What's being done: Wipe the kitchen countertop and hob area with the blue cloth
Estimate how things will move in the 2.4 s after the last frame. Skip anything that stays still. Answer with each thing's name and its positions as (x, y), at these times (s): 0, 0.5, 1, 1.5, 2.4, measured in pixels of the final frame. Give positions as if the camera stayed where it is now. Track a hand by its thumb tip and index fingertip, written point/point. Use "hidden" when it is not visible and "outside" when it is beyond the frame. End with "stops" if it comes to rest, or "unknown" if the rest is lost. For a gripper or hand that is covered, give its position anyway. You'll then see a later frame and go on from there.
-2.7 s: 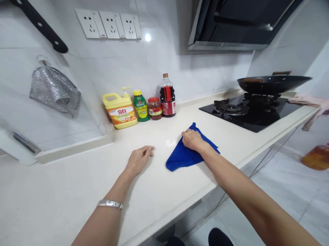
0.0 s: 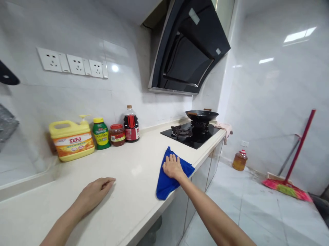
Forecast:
blue cloth: (172, 174) (136, 198) (111, 203) (103, 184) (89, 185)
left hand: (113, 182)/(115, 181) (89, 197)/(93, 198) (65, 210)/(76, 208) (88, 222)/(90, 228) (99, 236)/(96, 242)
right hand: (165, 163)/(167, 157) (128, 183)/(136, 171) (99, 189)/(107, 176) (89, 179)/(96, 170) (68, 182)/(72, 173)

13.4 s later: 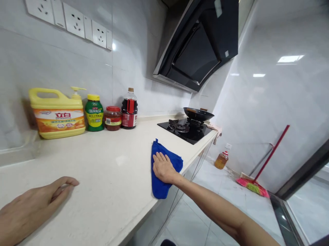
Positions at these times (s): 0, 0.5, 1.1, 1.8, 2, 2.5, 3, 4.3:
blue cloth: (164, 168) (154, 173) (139, 173) (113, 169) (104, 168) (79, 168) (68, 167) outside
right hand: (154, 165)/(154, 156) (143, 172)/(138, 162) (129, 175)/(122, 166) (97, 172)/(92, 163) unknown

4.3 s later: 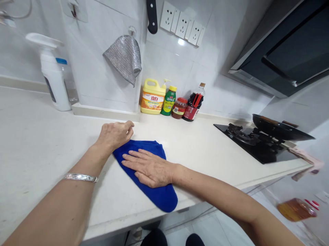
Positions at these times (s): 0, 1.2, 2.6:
blue cloth: (148, 171) (146, 176) (155, 183)
left hand: (130, 128)/(131, 125) (135, 134)/(138, 130) (124, 134)/(126, 134)
right hand: (135, 176)/(124, 163) (140, 186)/(127, 173) (171, 215)/(156, 188)

